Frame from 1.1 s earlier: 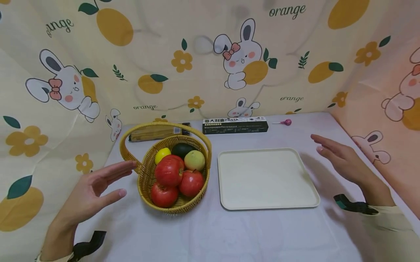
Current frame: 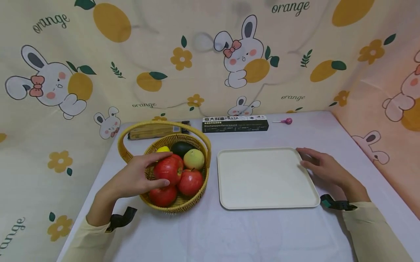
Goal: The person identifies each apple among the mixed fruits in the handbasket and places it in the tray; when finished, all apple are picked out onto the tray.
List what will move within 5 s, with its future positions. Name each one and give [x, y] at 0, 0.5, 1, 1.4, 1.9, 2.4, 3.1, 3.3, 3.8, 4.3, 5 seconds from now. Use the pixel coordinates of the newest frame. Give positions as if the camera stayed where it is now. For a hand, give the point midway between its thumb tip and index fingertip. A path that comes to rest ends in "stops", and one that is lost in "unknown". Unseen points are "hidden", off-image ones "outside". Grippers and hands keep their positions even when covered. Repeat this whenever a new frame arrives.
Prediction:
red apple: [169, 169] [170, 171] [173, 169] [190, 174] [222, 176] [249, 174] [274, 164] [276, 162] [285, 160] stops
left hand: [175, 169] [177, 173] [178, 167] [195, 172] [226, 173] [254, 171] [279, 161] [281, 159] [289, 156] stops

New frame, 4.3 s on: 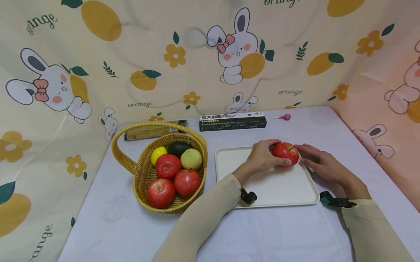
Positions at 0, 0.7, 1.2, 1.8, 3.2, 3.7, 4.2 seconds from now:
left hand: [290, 151] [287, 151] [278, 164] [215, 179] [195, 180] [194, 182] [193, 176]

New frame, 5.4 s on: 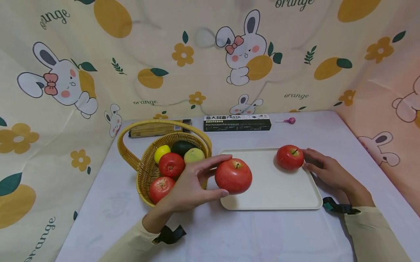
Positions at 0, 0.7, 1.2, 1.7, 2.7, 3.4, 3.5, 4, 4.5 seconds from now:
red apple: [233, 176] [262, 168] [265, 159] stops
left hand: [234, 173] [264, 166] [268, 157] [267, 157] [265, 156] [263, 159] [260, 161] [216, 175] [171, 180]

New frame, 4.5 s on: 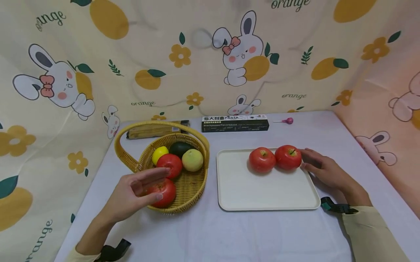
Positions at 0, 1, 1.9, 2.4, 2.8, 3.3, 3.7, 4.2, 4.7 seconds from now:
red apple with pale patch: [161, 193] [162, 193] [163, 188] [173, 181] [198, 181] [232, 178] [257, 177] [282, 186] [292, 186]
left hand: [169, 182] [171, 190] [170, 186] [178, 177] [202, 177] [238, 175] [263, 175] [289, 182] [300, 182]

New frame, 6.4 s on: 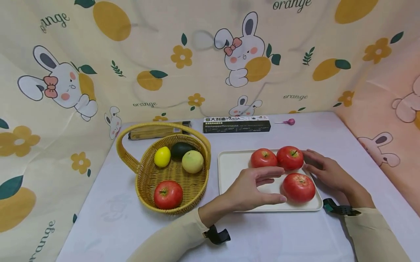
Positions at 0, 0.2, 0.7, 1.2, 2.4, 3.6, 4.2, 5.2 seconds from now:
red apple: [168, 195] [168, 195] [168, 195] [168, 195] [179, 191] [184, 181] [205, 179] [248, 185]
left hand: [288, 184] [276, 186] [229, 196] [176, 184] [185, 189] [187, 177] [209, 177] [255, 183]

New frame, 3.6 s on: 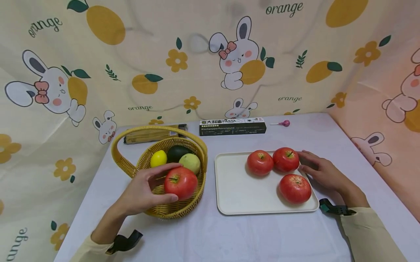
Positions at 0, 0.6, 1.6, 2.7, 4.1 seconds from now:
red apple: [180, 183] [202, 182] [246, 186] [266, 191] [266, 190]
left hand: [184, 180] [206, 180] [252, 184] [273, 187] [233, 179]
right hand: [300, 161] [300, 161] [300, 161] [300, 161] [311, 152]

